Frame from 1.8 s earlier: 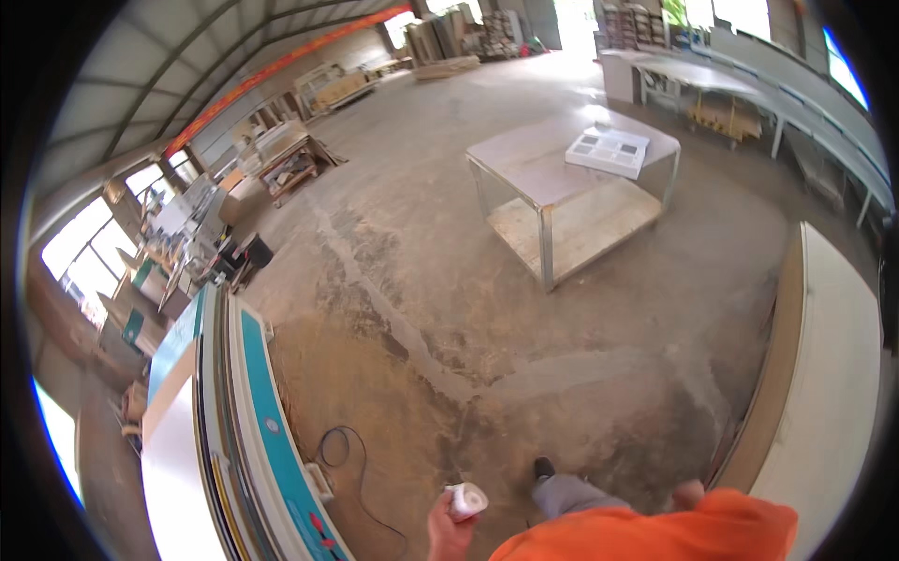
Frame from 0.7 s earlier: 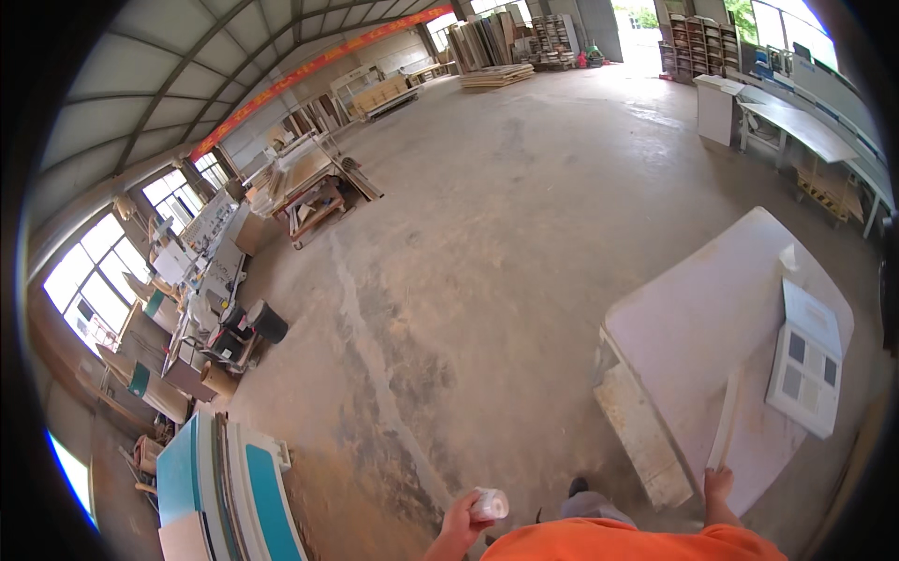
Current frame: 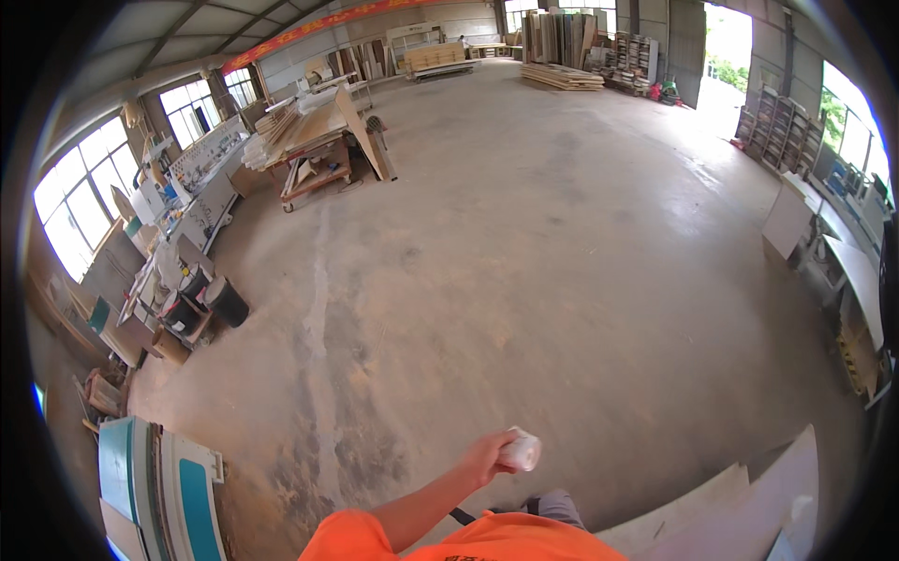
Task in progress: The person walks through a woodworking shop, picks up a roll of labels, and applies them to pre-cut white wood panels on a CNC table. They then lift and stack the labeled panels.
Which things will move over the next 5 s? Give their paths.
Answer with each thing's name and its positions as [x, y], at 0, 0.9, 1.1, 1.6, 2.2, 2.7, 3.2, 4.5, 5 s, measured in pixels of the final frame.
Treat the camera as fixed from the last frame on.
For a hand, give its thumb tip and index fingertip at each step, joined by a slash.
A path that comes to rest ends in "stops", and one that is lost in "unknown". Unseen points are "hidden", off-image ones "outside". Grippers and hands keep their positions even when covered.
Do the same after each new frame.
roll of white labels: [520, 450] [556, 242] [560, 199] [544, 167] [554, 127] [552, 120] [558, 84] [552, 78] [552, 73]
small narrow white wood panel: hidden [619, 276] [646, 306] [612, 201] [603, 165] [597, 145] hidden hidden [583, 79]
left hand: [512, 434]/[521, 438] [551, 233]/[556, 239] [555, 191]/[560, 197] [539, 162]/[542, 167] [551, 123]/[554, 127] [548, 117]/[550, 119] [555, 82]/[557, 84] [551, 77]/[552, 78] [550, 71]/[551, 72]
right hand: [658, 542]/[661, 541] [640, 297]/[646, 303] [645, 320]/[649, 325] [622, 211]/[625, 214] [617, 204]/[619, 205] [605, 153]/[606, 154] [606, 131]/[607, 131] [593, 119]/[594, 121] [588, 83]/[588, 85]

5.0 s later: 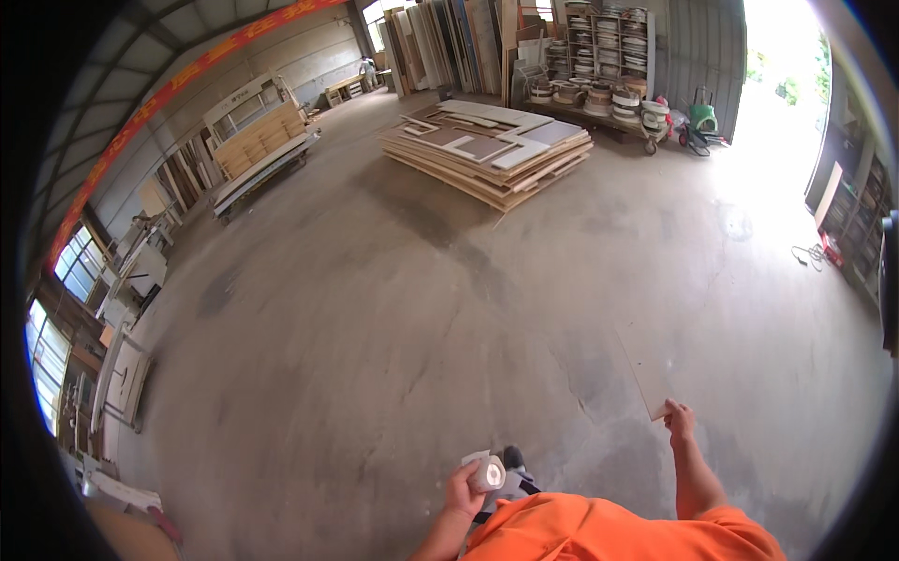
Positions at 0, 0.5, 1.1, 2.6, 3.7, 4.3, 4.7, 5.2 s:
roll of white labels: [486, 473] [462, 309] [430, 217] [422, 161] [424, 169] [427, 193] [444, 173] [451, 185]
small narrow white wood panel: [643, 372] [594, 268] [550, 197] [487, 144] [485, 177] [485, 177] [487, 173] [477, 160]
left hand: [473, 460]/[477, 454] [452, 300]/[457, 299] [421, 214]/[424, 215] [416, 159]/[418, 163] [417, 167]/[421, 170] [420, 189]/[423, 194] [439, 171]/[440, 175] [450, 183]/[453, 187]
right hand: [667, 406]/[666, 416] [625, 407]/[621, 412] [561, 206]/[563, 210] [498, 144]/[499, 146] [475, 198]/[479, 201] [502, 204]/[503, 207] [506, 199]/[509, 203] [478, 194]/[478, 195]

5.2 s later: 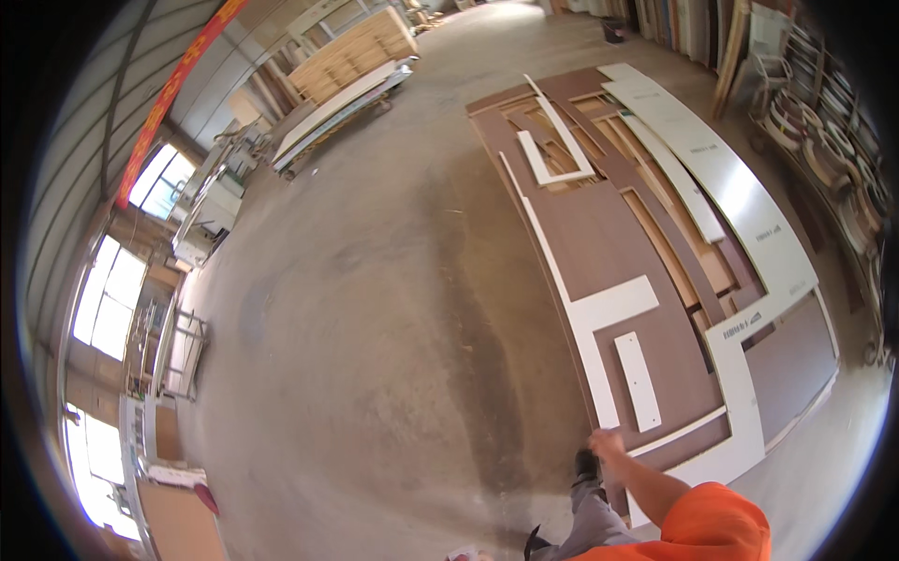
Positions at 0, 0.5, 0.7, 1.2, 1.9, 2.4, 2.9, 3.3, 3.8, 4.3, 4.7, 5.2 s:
roll of white labels: [465, 555] outside outside outside outside outside outside hidden hidden hidden hidden hidden
left hand: [459, 560]/[470, 552] outside outside outside outside outside outside unknown
right hand: [587, 443]/[587, 441] outside outside outside outside outside outside unknown

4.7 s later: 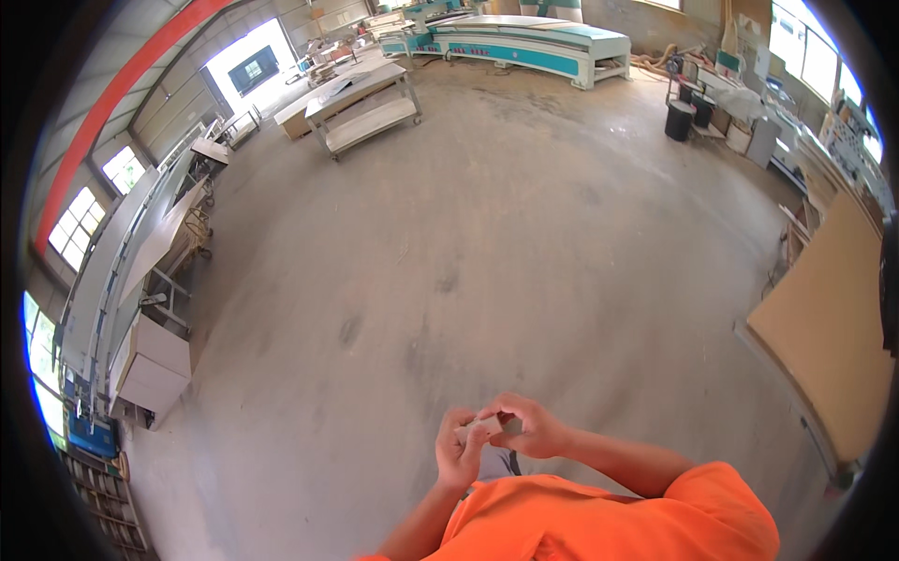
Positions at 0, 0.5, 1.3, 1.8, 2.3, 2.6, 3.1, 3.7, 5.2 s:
roll of white labels: [485, 428] [500, 240] [452, 248] [465, 139] [443, 108] [433, 95] [420, 89] [429, 94] hidden
white face mask: hidden hidden [318, 105] [318, 105] [318, 105] [318, 105] [318, 105] [318, 105] [377, 98]
left hand: [478, 427]/[477, 422] [496, 229]/[493, 235] [447, 242]/[446, 248] [463, 133]/[463, 137] [441, 152]/[439, 156] [434, 91]/[433, 95] [414, 87]/[414, 90] [423, 96]/[425, 99] [380, 79]/[381, 82]
right hand: [494, 439]/[483, 418] [603, 395]/[606, 388] [556, 155]/[559, 159] [556, 157]/[558, 160] [497, 88]/[498, 90] [523, 113]/[526, 116] [475, 68]/[474, 69] [379, 85]/[376, 88] [379, 65]/[374, 72]

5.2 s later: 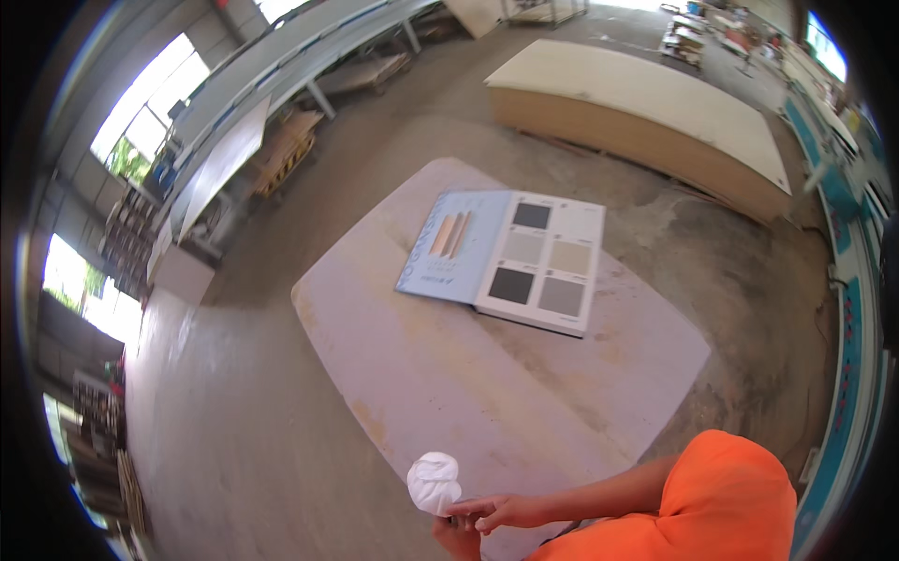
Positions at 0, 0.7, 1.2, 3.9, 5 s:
white face mask: [434, 482] [646, 499] outside hidden hidden
left hand: [458, 507]/[456, 508] [660, 560]/[650, 552] unknown
right hand: [477, 530]/[447, 509] [711, 547]/[712, 539] unknown

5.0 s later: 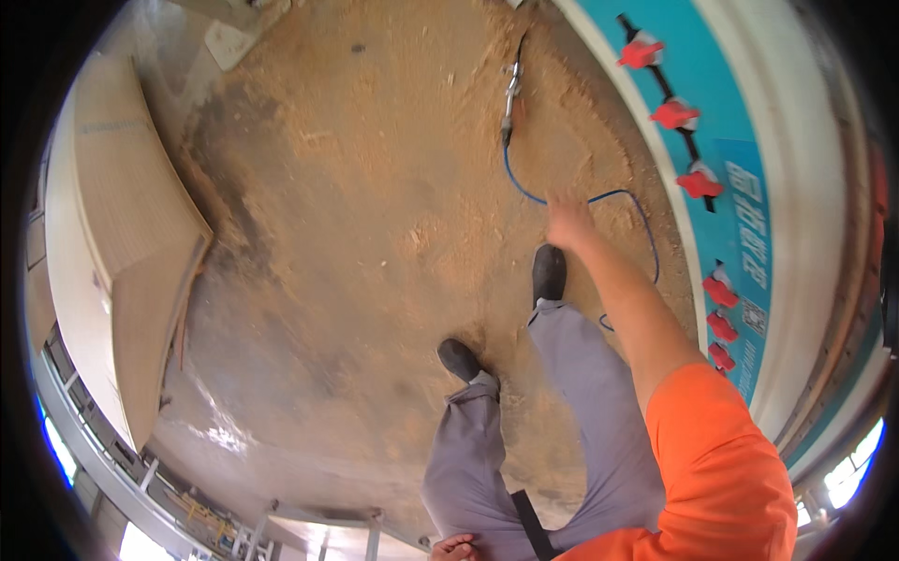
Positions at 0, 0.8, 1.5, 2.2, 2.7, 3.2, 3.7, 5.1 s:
roll of white labels: hidden hidden hidden outside outside outside [771, 518] [734, 514]
metal air blow gun with blue hose: [513, 87] [397, 541] [821, 89] [836, 323] [791, 453] [826, 272] [772, 448] [778, 503]
left hand: [466, 543]/[470, 534] outside/[461, 558] unknown
right hand: [556, 227]/[553, 192] [548, 557]/[526, 537] unknown

